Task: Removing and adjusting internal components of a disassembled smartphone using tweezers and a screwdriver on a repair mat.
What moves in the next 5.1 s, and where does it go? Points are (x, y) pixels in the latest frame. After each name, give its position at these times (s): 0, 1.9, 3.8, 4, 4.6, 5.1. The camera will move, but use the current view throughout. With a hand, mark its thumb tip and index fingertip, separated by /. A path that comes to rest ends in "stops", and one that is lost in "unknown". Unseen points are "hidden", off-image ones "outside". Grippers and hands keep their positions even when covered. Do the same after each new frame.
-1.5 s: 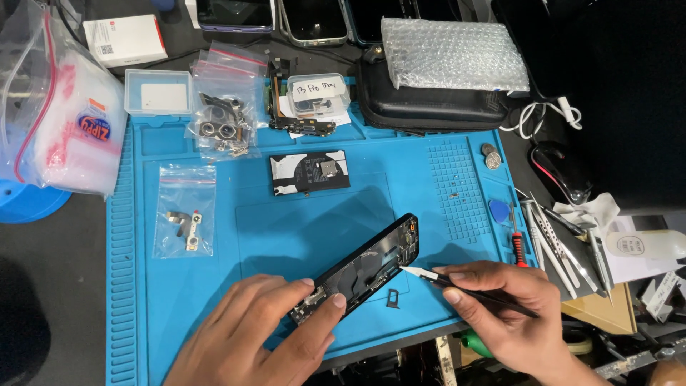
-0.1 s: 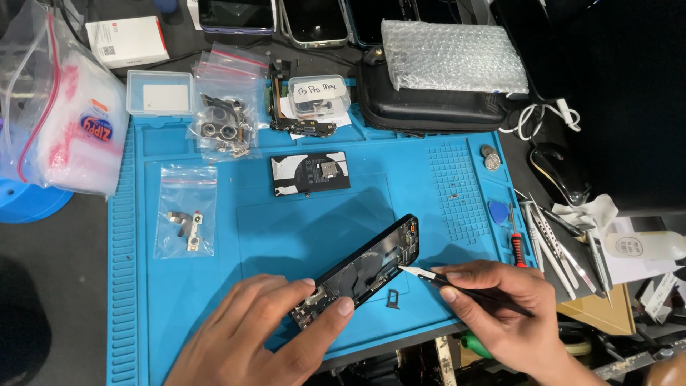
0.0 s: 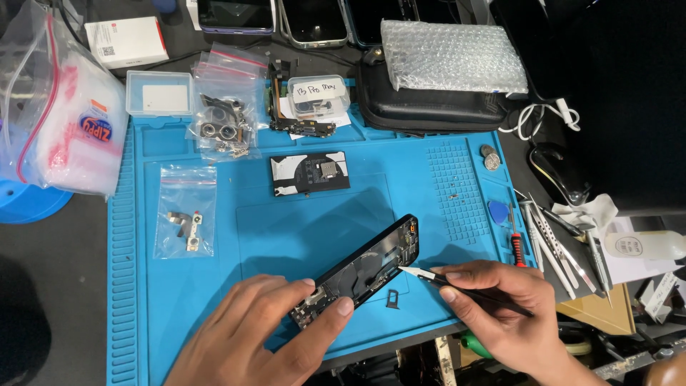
opened smartphone housing: (356, 272) (350, 250) stops
black tweezers with white tips: (466, 287) outside (467, 289) stops
left hand: (349, 377)/(348, 297) (374, 320)/(376, 313) (299, 311)/(301, 204) (295, 316)/(307, 218) (324, 307)/(290, 174) (309, 269)/(282, 184)
right hand: (444, 295)/(449, 278) outside unknown

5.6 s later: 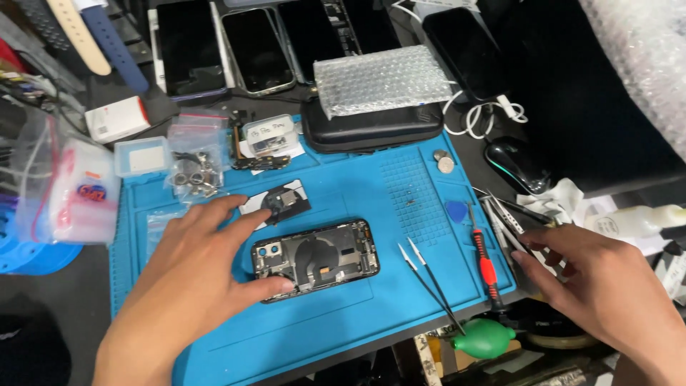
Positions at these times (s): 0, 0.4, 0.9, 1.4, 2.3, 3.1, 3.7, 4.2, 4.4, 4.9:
opened smartphone housing: (315, 259) (315, 259) (314, 268) (312, 281) (314, 293) (320, 296) stops
black tweezers with white tips: (431, 283) (431, 283) (431, 283) (424, 276) hidden hidden (512, 239) stops
silver precision screwdriver: (499, 235) (499, 235) (491, 221) (442, 302) (477, 215) (433, 243) (373, 290) (398, 246) (410, 244) (584, 190)
left hand: (282, 288)/(266, 217) (288, 310)/(269, 219) (282, 318)/(283, 258) (281, 332)/(281, 266) (285, 345)/(279, 273) (292, 351)/(288, 275) (289, 350)/(287, 267) (290, 356)/(294, 274) (291, 356)/(297, 273) (291, 356)/(300, 272)
right hand: (523, 262)/(525, 244) (505, 244)/(504, 245) (506, 245)/(507, 235) (435, 305)/(459, 307) (490, 228)/(474, 216) (447, 262)/(458, 212) (407, 306)/(405, 291) (433, 252)/(446, 214) (448, 251)/(466, 213) (610, 205)/(610, 155)

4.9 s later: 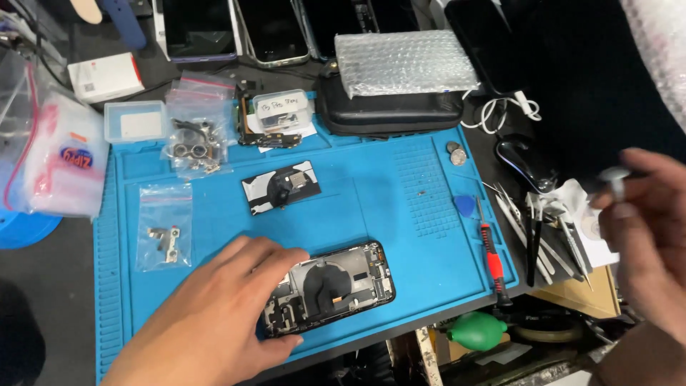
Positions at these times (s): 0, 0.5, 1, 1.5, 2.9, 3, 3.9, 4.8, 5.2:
red and black screwdriver: (493, 261) (493, 261) (493, 261) (498, 260) (387, 239) (387, 239) (377, 241) (382, 236) (383, 238)
silver precision screwdriver: (617, 190) (509, 235) (509, 235) (509, 235) (509, 235) (509, 235) hidden hidden hidden
right hand: (624, 207)/(630, 158) (523, 244)/(526, 208) (565, 235)/(572, 229) (516, 284)/(482, 265) (403, 250)/(425, 210) (403, 250)/(422, 210) (395, 250)/(403, 217) (407, 237)/(404, 205) (403, 247)/(402, 212)

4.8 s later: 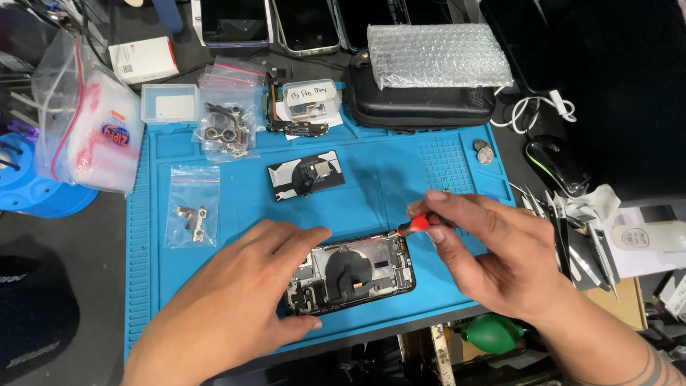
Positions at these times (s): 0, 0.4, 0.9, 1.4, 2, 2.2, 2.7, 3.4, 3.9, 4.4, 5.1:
red and black screwdriver: (420, 223) (420, 224) (420, 226) (419, 230) (421, 232) (419, 232) (419, 230) (421, 227) (431, 227) (435, 190) (419, 193)
left hand: (314, 330)/(326, 236) (313, 331)/(325, 236) (313, 331)/(327, 237) (312, 331)/(328, 238) (314, 330)/(326, 235) (314, 328)/(315, 222) (316, 329)/(313, 220) (314, 332)/(323, 229) (314, 332)/(325, 230) (323, 335)/(322, 229) (333, 169)/(372, 156)
right hand: (434, 230)/(434, 198) (430, 240)/(432, 204) (435, 239)/(437, 210) (430, 244)/(436, 217) (426, 249)/(438, 223) (432, 246)/(435, 220) (435, 244)/(432, 216) (436, 238)/(434, 210) (434, 240)/(447, 206) (424, 208)/(454, 197) (413, 209)/(432, 192)

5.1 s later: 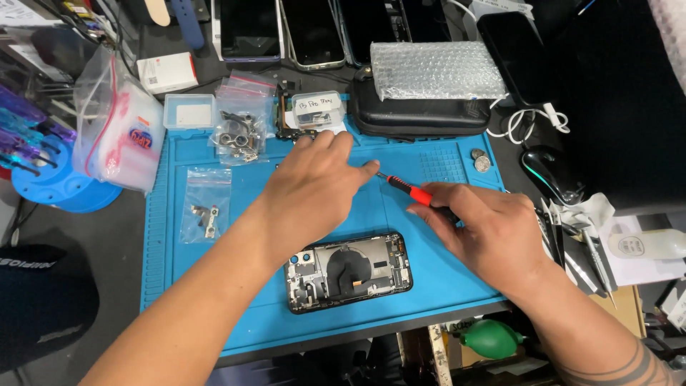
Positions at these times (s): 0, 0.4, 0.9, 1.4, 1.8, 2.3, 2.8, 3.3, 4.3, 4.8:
red and black screwdriver: (420, 195) (478, 226) (459, 230) (449, 243) (508, 235) (526, 251) (503, 250) stops
silver precision screwdriver: hidden hidden hidden (525, 228) (529, 236) (533, 243) (536, 249) (564, 253) (439, 277) (432, 276)
left hand: (339, 172)/(377, 162) (322, 167)/(366, 154) (330, 192)/(333, 164) (336, 223)/(334, 194) (340, 235)/(340, 194) (321, 222)/(323, 171) (322, 226)/(320, 179) (331, 241)/(330, 207) (318, 319)/(337, 245) (317, 322)/(330, 245)
right hand: (414, 210)/(432, 194) (480, 249)/(493, 200) (456, 253)/(479, 199) (444, 271)/(478, 233) (498, 266)/(528, 202) (521, 276)/(522, 219) (538, 255)/(536, 241) (555, 280)/(621, 194) (439, 293)/(454, 276) (445, 303)/(446, 283)

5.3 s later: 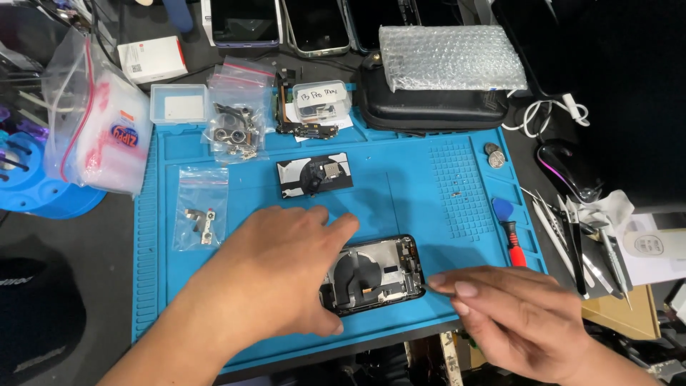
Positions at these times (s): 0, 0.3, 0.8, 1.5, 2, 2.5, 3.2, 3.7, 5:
opened smartphone housing: (361, 277) (361, 276) (362, 283) (362, 283) (362, 283) (362, 283) (362, 283) (395, 272) (396, 271)
silver precision screwdriver: (442, 288) (441, 288) (440, 303) (448, 300) (450, 300) (450, 291) (457, 293) (451, 291) (449, 295)
left hand: (333, 332)/(333, 251) (337, 330)/(329, 255) (359, 178)/(345, 197) (372, 164)/(387, 168) (394, 186)/(413, 200) (324, 202)/(331, 185) (351, 254)/(363, 224) (365, 328)/(385, 299) (364, 305)/(398, 291)
right hand: (461, 308)/(458, 284) (454, 305)/(459, 278) (437, 332)/(447, 309) (437, 326)/(451, 303) (462, 321)/(457, 299) (458, 303)/(465, 283) (463, 307)/(475, 283) (457, 306)/(466, 284) (441, 316)/(464, 294)

